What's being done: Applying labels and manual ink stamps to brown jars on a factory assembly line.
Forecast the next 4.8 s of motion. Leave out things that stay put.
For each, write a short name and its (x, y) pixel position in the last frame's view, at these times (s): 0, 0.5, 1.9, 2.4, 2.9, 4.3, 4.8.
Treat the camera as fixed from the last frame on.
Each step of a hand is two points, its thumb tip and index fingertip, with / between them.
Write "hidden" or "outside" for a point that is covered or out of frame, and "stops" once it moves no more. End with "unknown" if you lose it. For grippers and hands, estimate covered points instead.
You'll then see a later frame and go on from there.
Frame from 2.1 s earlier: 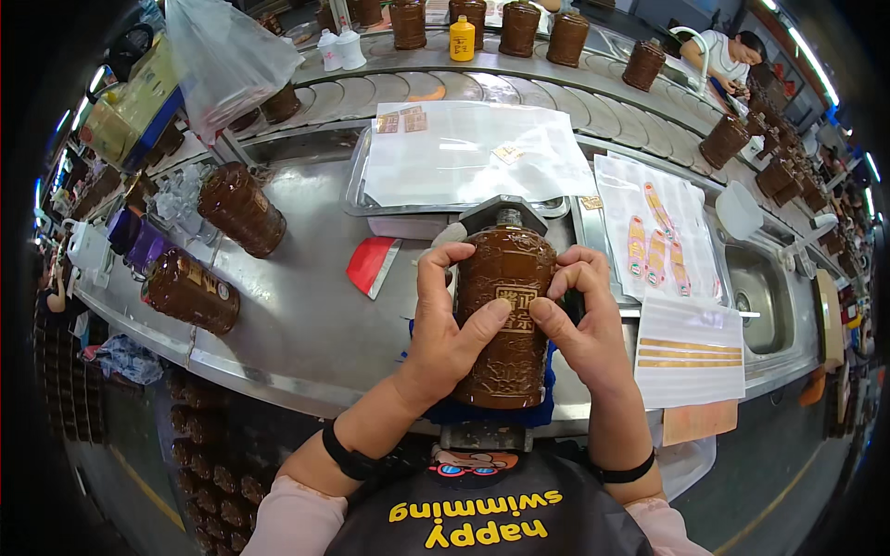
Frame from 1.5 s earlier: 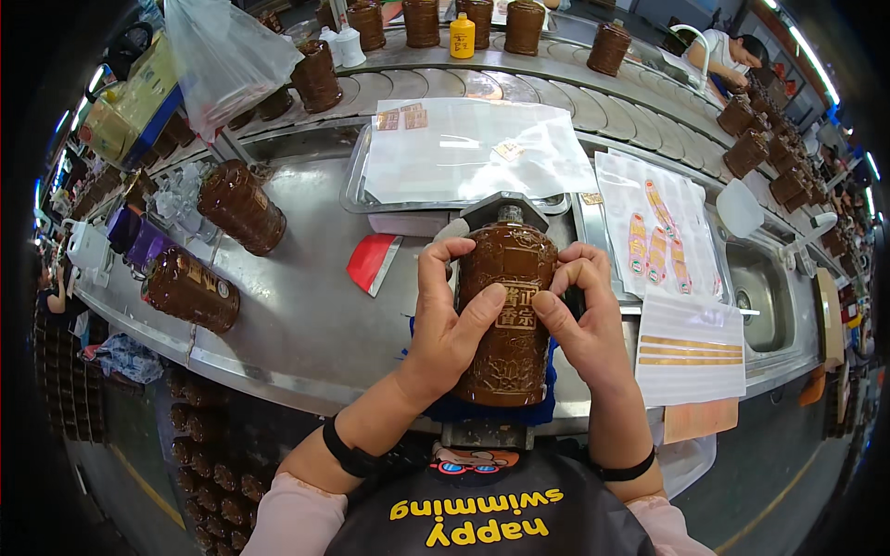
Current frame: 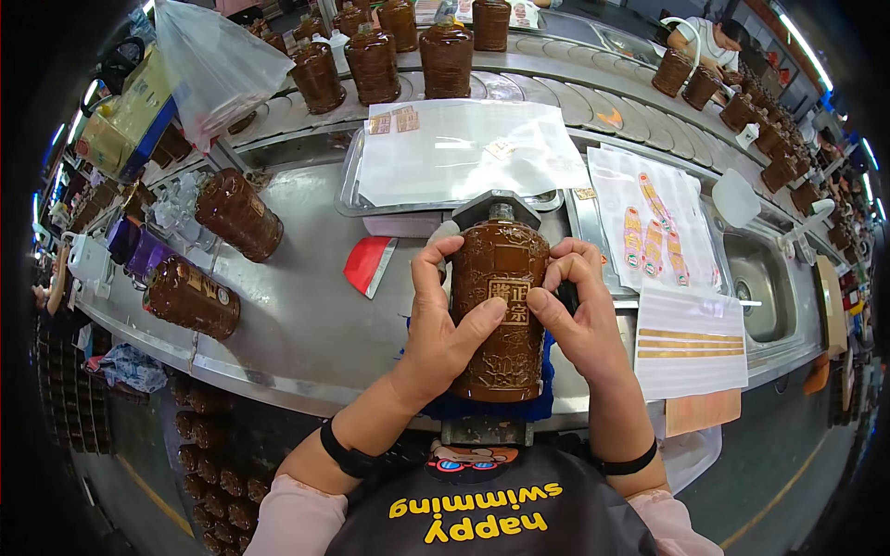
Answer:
green scraper: (566, 296) (607, 271) (573, 305) (562, 324) (586, 315) (556, 308) (547, 256)
left hand: (497, 303)/(461, 244) (497, 305)/(457, 237) (498, 322)/(495, 280) (503, 346)/(505, 297) (492, 348)/(492, 300) (509, 375)/(511, 322) (487, 394)/(490, 348)
right hand: (527, 297)/(549, 291) (587, 258)/(601, 223) (566, 292)/(562, 275) (548, 312)/(543, 296) (581, 301)/(579, 285) (561, 291)/(562, 267) (542, 269)/(543, 249)

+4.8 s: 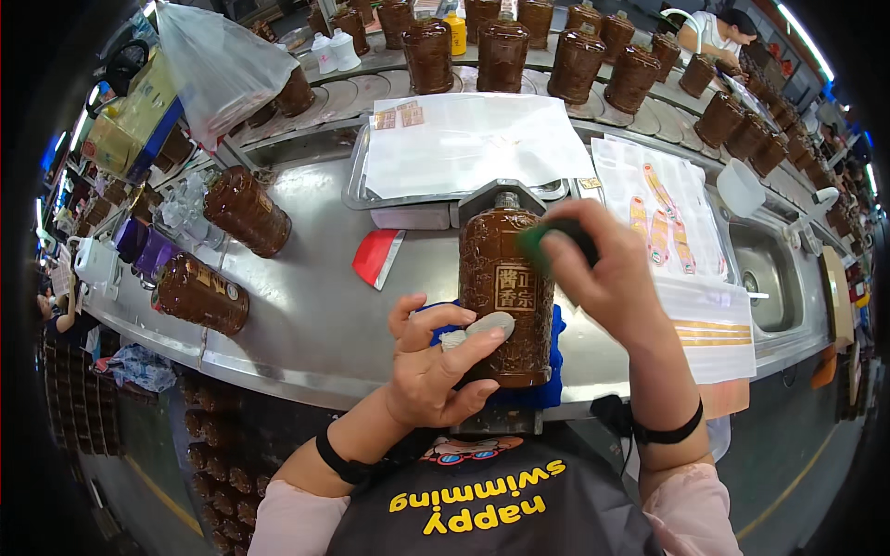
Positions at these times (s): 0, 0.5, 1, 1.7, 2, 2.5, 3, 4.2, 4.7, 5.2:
green scraper: (553, 243) (608, 305) (535, 267) (594, 288) (630, 303) hidden hidden hidden hidden hidden
white decal backing sheet: (659, 211) (659, 211) (659, 211) (659, 211) (659, 211) (659, 211) (649, 216) (663, 226) (688, 269) (804, 264)
left hand: (497, 382)/(499, 335) (538, 379)/(553, 316) (490, 321)/(484, 261) (489, 366)/(481, 296) (494, 373)/(477, 286) (489, 368)/(486, 298) (486, 377)/(478, 316) (495, 377)/(491, 320) (492, 368)/(486, 312) (483, 360)/(465, 297)
right hand: (549, 256)/(550, 236) (612, 289)/(614, 274) (544, 293)/(544, 268) (580, 279)/(585, 266) (633, 286)/(631, 261) (664, 265)/(651, 245) (700, 246)/(682, 237) (671, 188)/(674, 186) (707, 237)/(685, 212) (810, 276)/(811, 273)

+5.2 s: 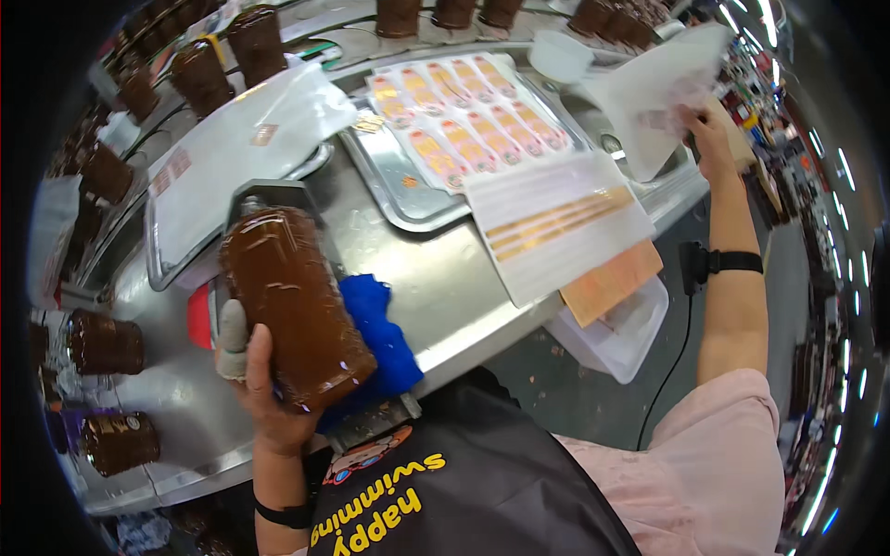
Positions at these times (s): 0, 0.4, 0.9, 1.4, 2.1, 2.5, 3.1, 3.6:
brown ceramic bottle: (292, 306) (259, 306) (269, 319) (288, 332) (293, 313) (294, 315) (303, 303) (301, 299)
white decal backing sheet: (661, 97) (689, 260) hidden hidden hidden hidden hidden hidden
long gold-lettered label decal: (540, 126) (540, 126) (540, 126) (540, 129) (538, 121) (552, 129) (393, 125) (359, 122)
left hand: (326, 369)/(258, 327) (274, 366)/(213, 319) (291, 384)/(226, 342) (254, 375)/(247, 328) (338, 381)/(272, 343) (282, 356)/(270, 309) (352, 374)/(243, 310) (352, 366)/(233, 304)
right hand: (674, 107)/(674, 104) (696, 277)/(687, 281) (615, 128)/(601, 112) (534, 106)/(547, 100) (516, 71)/(526, 74) (538, 99)/(551, 100) (383, 107)/(391, 99) (372, 99)/(390, 89)

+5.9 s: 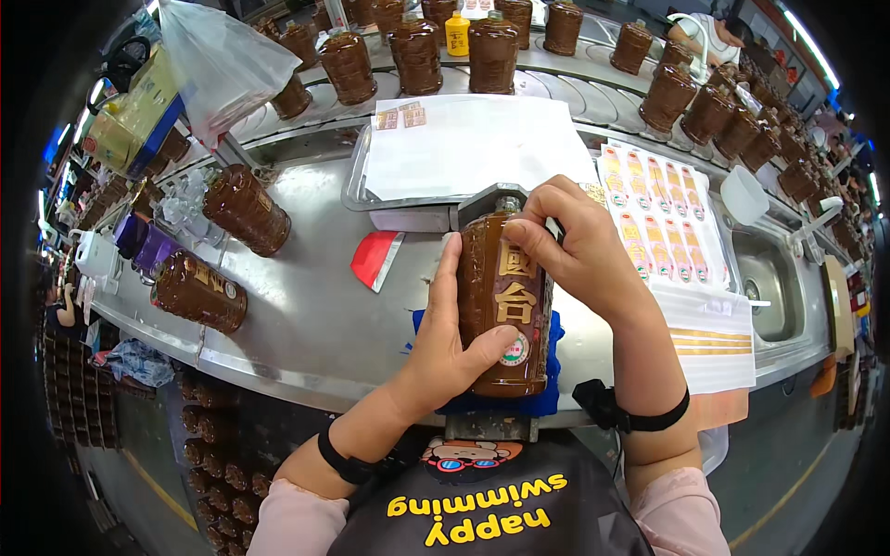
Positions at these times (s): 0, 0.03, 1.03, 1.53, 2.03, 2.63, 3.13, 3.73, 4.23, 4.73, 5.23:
green scraper: hidden hidden hidden hidden hidden hidden hidden (557, 216) (544, 211) (550, 247) (564, 255)
right hand: (512, 229)/(532, 226) (512, 229)/(532, 226) (510, 223)/(530, 219) (547, 353)/(551, 298) (529, 351)/(536, 295) (524, 314)/(534, 259) (526, 301)/(536, 248) (546, 197)/(546, 180) (527, 199)/(528, 195) (548, 223)/(554, 214) (564, 234)/(568, 230)

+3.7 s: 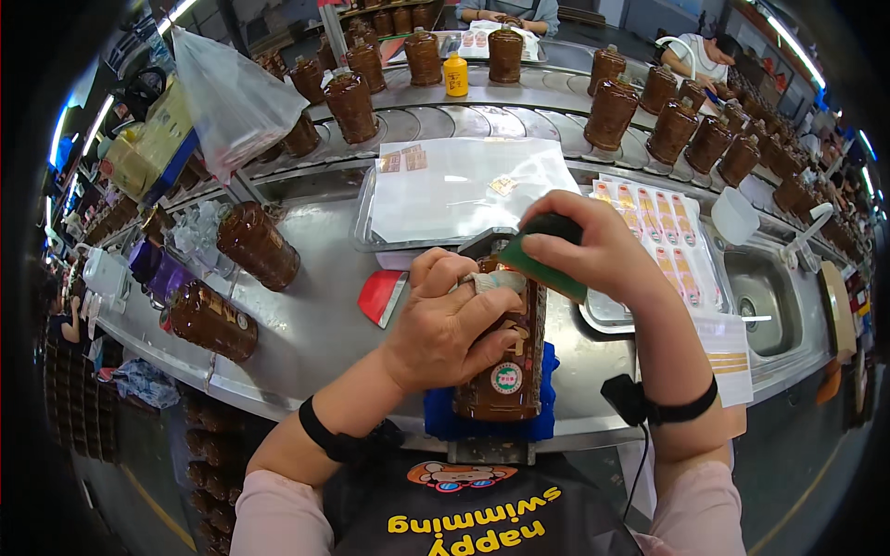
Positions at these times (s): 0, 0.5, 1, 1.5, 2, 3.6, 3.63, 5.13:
green scraper: (545, 256) (535, 251) (541, 284) (554, 291) (553, 291) (566, 285) (569, 286) (548, 341)
left hand: (515, 337)/(515, 306) (516, 341)/(504, 306) (493, 320)/(487, 301) (495, 318)/(488, 298) (497, 271)/(498, 268) (508, 339)/(497, 299) (511, 346)/(500, 302) (506, 412)/(507, 335)
right hand: (534, 240)/(535, 223) (519, 241)/(520, 236) (538, 262)/(544, 254) (553, 271)/(558, 267) (551, 270)/(555, 266) (559, 266)/(565, 256) (562, 269)/(567, 259) (552, 322)/(547, 321)

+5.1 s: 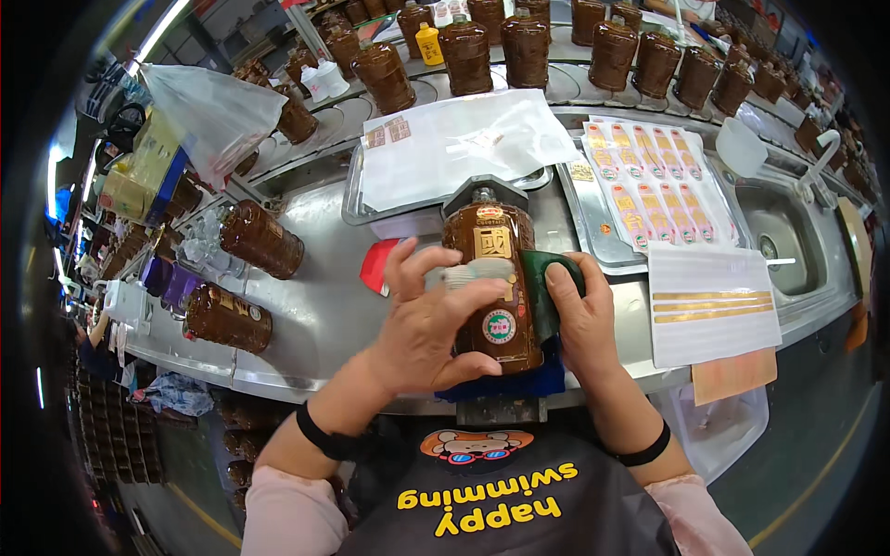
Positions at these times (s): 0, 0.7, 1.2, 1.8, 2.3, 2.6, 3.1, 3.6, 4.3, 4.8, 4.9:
green scraper: (549, 288) (540, 284) (540, 287) (494, 334) (556, 334) (573, 306) hidden hidden (578, 342) stops
left hand: (504, 365)/(496, 283) (518, 412)/(507, 368) (521, 398)/(511, 338) (448, 386)/(434, 339) (506, 401)/(492, 365) (497, 370)/(483, 329) (497, 290)/(453, 240) (493, 281)/(452, 236) (472, 324)/(446, 258) (479, 335)/(453, 262) (478, 337)/(454, 264)
right hand: (550, 266)/(547, 267) (545, 265)/(542, 266) (545, 267)/(542, 268) (516, 366)/(498, 348) (540, 341)/(549, 318) (569, 296)/(571, 282) (549, 323)/(507, 283) (555, 318)/(527, 271) (584, 319)/(573, 294) (576, 324)/(565, 300) (577, 323)/(568, 299)

